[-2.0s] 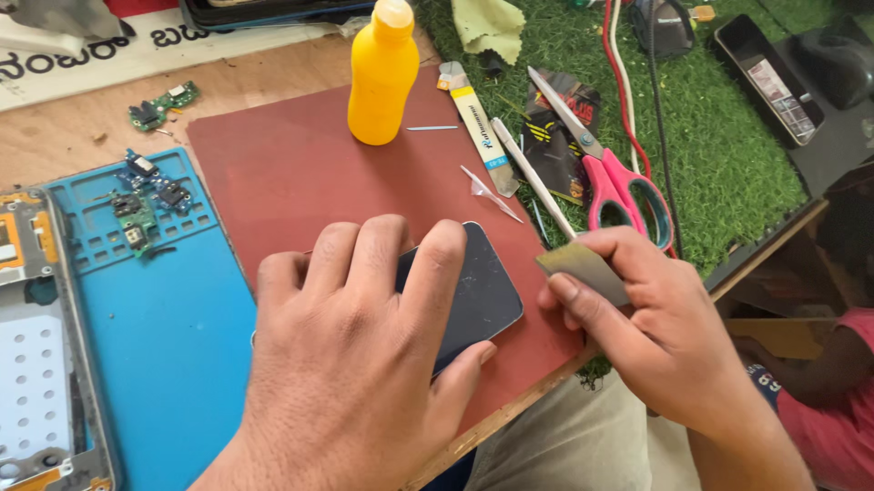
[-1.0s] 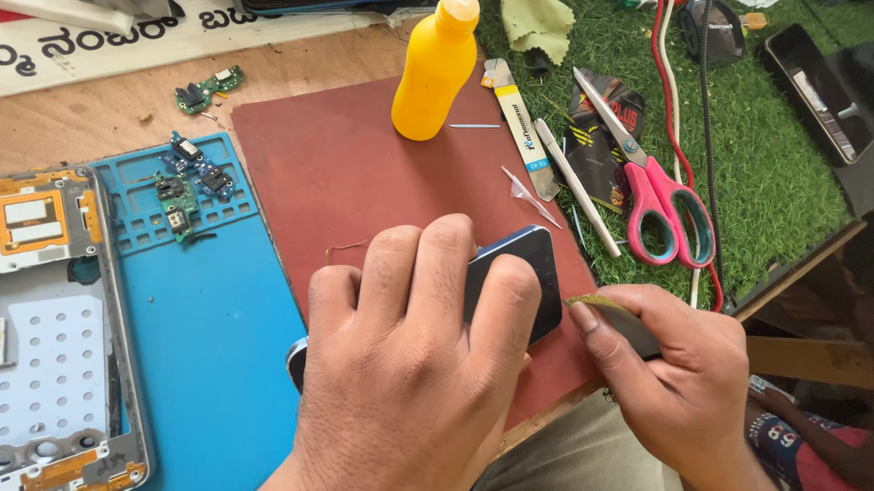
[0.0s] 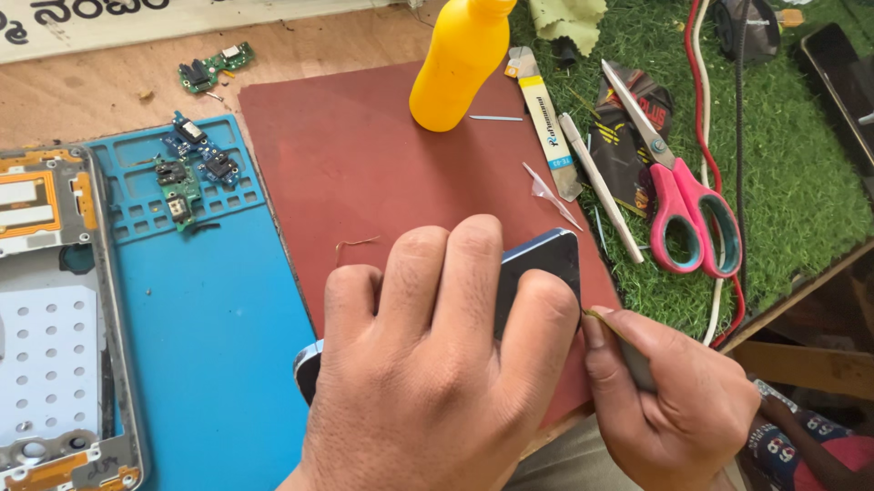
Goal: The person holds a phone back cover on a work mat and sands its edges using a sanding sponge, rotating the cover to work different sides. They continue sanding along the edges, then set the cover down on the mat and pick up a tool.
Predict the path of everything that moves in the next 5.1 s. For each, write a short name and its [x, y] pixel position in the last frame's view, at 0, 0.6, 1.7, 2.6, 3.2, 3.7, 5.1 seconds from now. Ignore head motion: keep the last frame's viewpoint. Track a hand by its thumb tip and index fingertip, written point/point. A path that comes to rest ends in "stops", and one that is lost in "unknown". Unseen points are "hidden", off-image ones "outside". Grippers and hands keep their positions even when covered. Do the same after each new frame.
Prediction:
gray and yellow sanding sponge: [625, 349] [630, 339] [632, 335] [629, 330] [627, 325] [628, 298] [641, 298]
left hand: [537, 310]/[514, 299] [538, 299]/[506, 302] [541, 303]/[506, 302] [541, 307]/[504, 306] [538, 312]/[502, 302] [524, 315]/[501, 300] [536, 314]/[495, 327]
right hand: [594, 323]/[613, 307] [595, 313]/[614, 300] [600, 308]/[615, 298] [596, 304]/[608, 291] [593, 303]/[605, 290] [596, 286]/[598, 277] [607, 282]/[616, 275]

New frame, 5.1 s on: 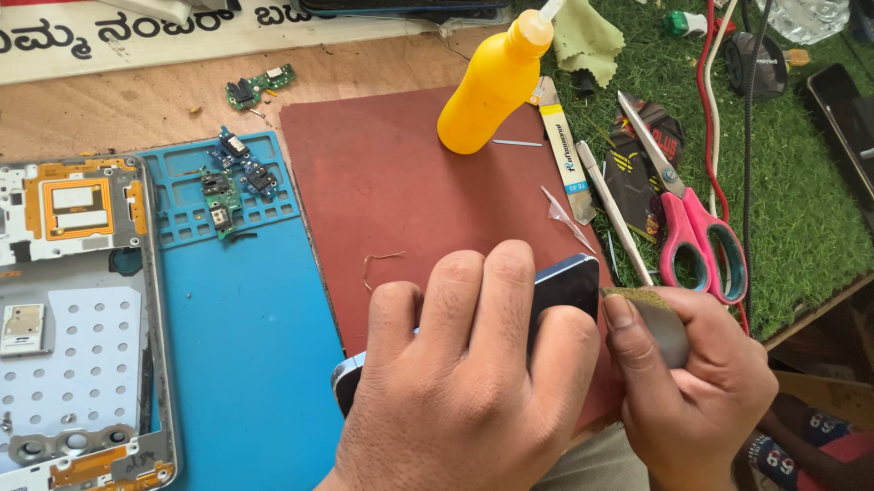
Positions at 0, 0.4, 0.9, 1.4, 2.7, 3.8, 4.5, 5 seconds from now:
dark phone with glossy back cover: [535, 311] [531, 312] [532, 314] [565, 336] [552, 343] [553, 342] [547, 317] [565, 357]
gray and yellow sanding sponge: [653, 322] [646, 322] [642, 317] [654, 312] [724, 383] [665, 373] [647, 392] [673, 361]
left hand: [561, 334]/[522, 345] [557, 336]/[524, 333] [556, 337]/[532, 321] [560, 394]/[546, 310] [586, 415]/[527, 312] [567, 418]/[531, 305] [579, 415]/[610, 401] [588, 438]/[590, 315]
right hand: [621, 305]/[630, 298] [612, 304]/[625, 294] [612, 299]/[619, 290] [627, 301]/[630, 287] [701, 392]/[700, 366] [678, 357]/[673, 332] [643, 387]/[647, 353] [676, 372]/[672, 331]

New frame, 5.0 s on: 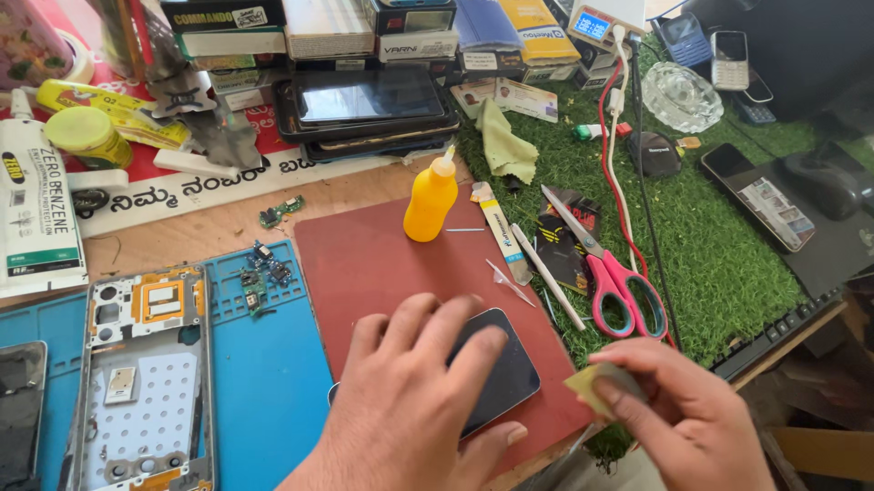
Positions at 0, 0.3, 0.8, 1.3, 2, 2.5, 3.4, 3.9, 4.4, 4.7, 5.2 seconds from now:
dark phone with glossy back cover: [489, 376] [485, 375] [488, 377] [470, 363] [470, 361] [468, 364] [479, 360] [494, 368] [467, 373] stops
gray and yellow sanding sponge: [604, 387] [592, 371] [589, 387] [594, 395] [591, 396] [591, 399] [573, 392] [535, 406] stops
left hand: [506, 433]/[489, 339] [494, 434]/[484, 320] [489, 435]/[482, 331] [490, 407]/[493, 356] [495, 390]/[488, 363] [495, 390]/[485, 363] [501, 384]/[494, 366] [495, 429]/[489, 335] [450, 454]/[475, 323] [448, 454]/[474, 329] [451, 456]/[474, 331]
right hand: [607, 396]/[600, 363] [587, 384]/[580, 359] [566, 384]/[570, 362] [569, 393]/[572, 378] [563, 392]/[567, 380] [565, 397]/[570, 382] [590, 404]/[579, 377] [563, 418]/[548, 391] [551, 417]/[534, 390] stops

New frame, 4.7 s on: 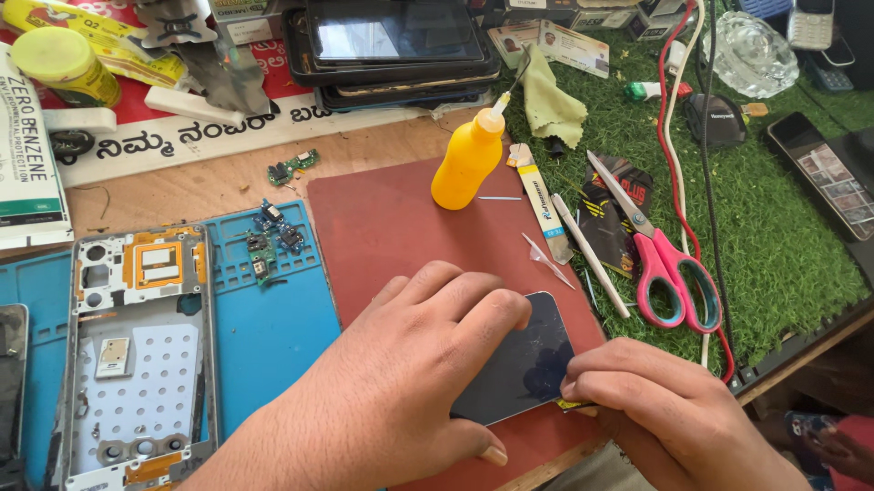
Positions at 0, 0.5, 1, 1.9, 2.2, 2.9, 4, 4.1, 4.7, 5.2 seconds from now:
gray and yellow sanding sponge: [574, 404] [572, 402] [564, 410] [634, 368] [634, 373] [628, 381] [632, 380] [632, 380] [629, 392] [629, 388]
right hand: [595, 414]/[584, 386] [598, 416]/[581, 385] [596, 416]/[583, 388] [608, 369]/[613, 341] [606, 370]/[614, 341] [599, 372]/[607, 346] [607, 371]/[614, 348] [606, 371]/[613, 348] [601, 383]/[608, 357] [602, 381]/[605, 353]

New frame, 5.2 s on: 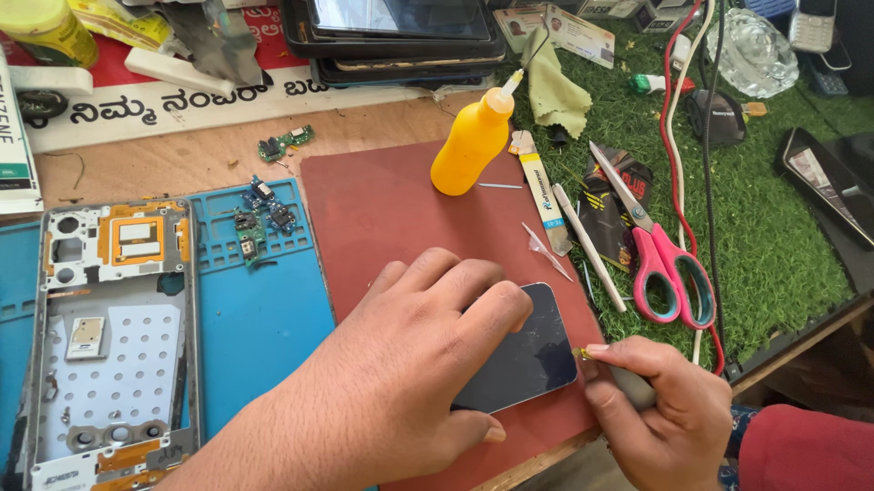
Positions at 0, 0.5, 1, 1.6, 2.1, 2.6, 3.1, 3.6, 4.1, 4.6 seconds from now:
dark phone with glossy back cover: [509, 357] [508, 356] [511, 359] [494, 321] [516, 355] stops
gray and yellow sanding sponge: [625, 382] [628, 359] [626, 339] [605, 408] [623, 322] [613, 325] [572, 321] [614, 314] [596, 295] [592, 291]
left hand: [483, 435]/[517, 318] [476, 429]/[518, 313] [490, 443]/[518, 312] [542, 419]/[552, 379] [517, 433]/[514, 285] [512, 429]/[510, 284] [508, 423]/[508, 299] [511, 427]/[505, 303] [513, 431]/[510, 306] [512, 428]/[516, 297]
right hand: [598, 375]/[603, 347] [609, 359]/[617, 332] [644, 348]/[656, 321] [586, 420]/[571, 379] [594, 318]/[586, 317] [586, 316]/[582, 307] [576, 335]/[579, 309] [583, 308]/[581, 298] [576, 300]/[571, 279] [579, 299]/[566, 276]

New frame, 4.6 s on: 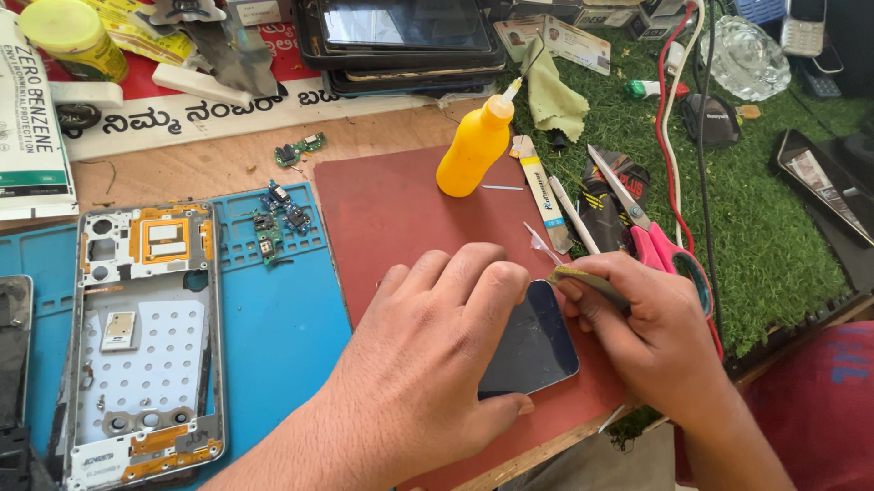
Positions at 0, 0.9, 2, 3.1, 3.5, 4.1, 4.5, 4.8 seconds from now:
gray and yellow sanding sponge: [591, 285] [586, 269] [583, 272] [569, 410] [626, 383] [606, 386] [611, 395] [610, 400]
left hand: [516, 412]/[518, 288] [516, 413]/[521, 286] [521, 419]/[532, 286] [434, 377]/[462, 263] [528, 470]/[538, 266] [515, 457]/[544, 290] stops
right hand: [579, 293]/[567, 271] [572, 285]/[553, 270] [587, 282]/[567, 265] [576, 421]/[576, 389] [605, 385]/[601, 358] [587, 392]/[578, 357] [589, 400]/[587, 366] [587, 401]/[587, 369]

